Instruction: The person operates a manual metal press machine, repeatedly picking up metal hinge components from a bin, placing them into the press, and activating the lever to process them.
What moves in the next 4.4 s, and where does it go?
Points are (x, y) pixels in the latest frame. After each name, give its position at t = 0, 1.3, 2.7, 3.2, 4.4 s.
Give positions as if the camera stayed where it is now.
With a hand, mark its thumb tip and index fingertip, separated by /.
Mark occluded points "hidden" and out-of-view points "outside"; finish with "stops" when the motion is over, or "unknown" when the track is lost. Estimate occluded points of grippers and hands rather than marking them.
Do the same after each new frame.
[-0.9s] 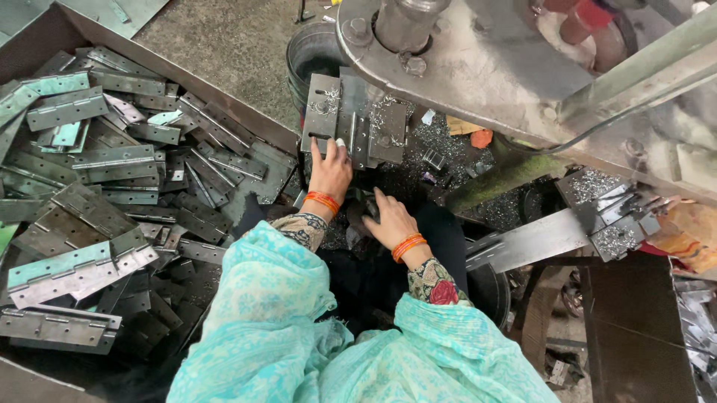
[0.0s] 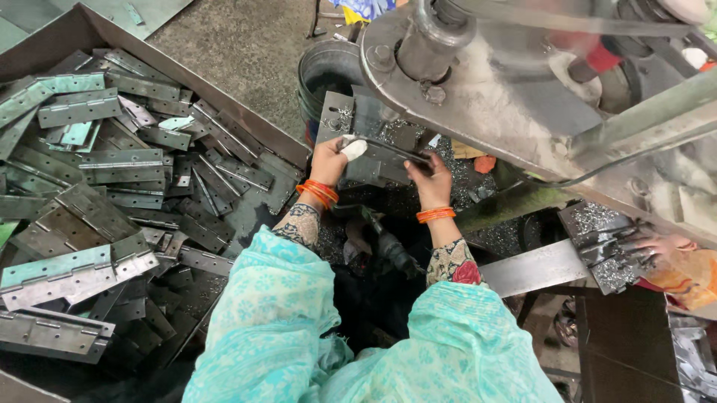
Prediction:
steel butt hinge: (388, 149) (364, 137) (366, 118) (367, 110) (364, 120)
dark metal lever handle: (391, 249) (374, 236) (376, 229) (371, 246) (371, 232)
steel butt hinge: (211, 187) (211, 187) (211, 187) (211, 187) (220, 175)
left hand: (362, 150)/(363, 139) (356, 169)/(355, 163) (365, 153)/(359, 147) (368, 146)/(361, 136) (230, 192)/(208, 186)
right hand: (406, 162)/(415, 151) (369, 253)/(378, 227) (371, 245)/(381, 225) (366, 262)/(378, 237) (368, 248)/(377, 226)

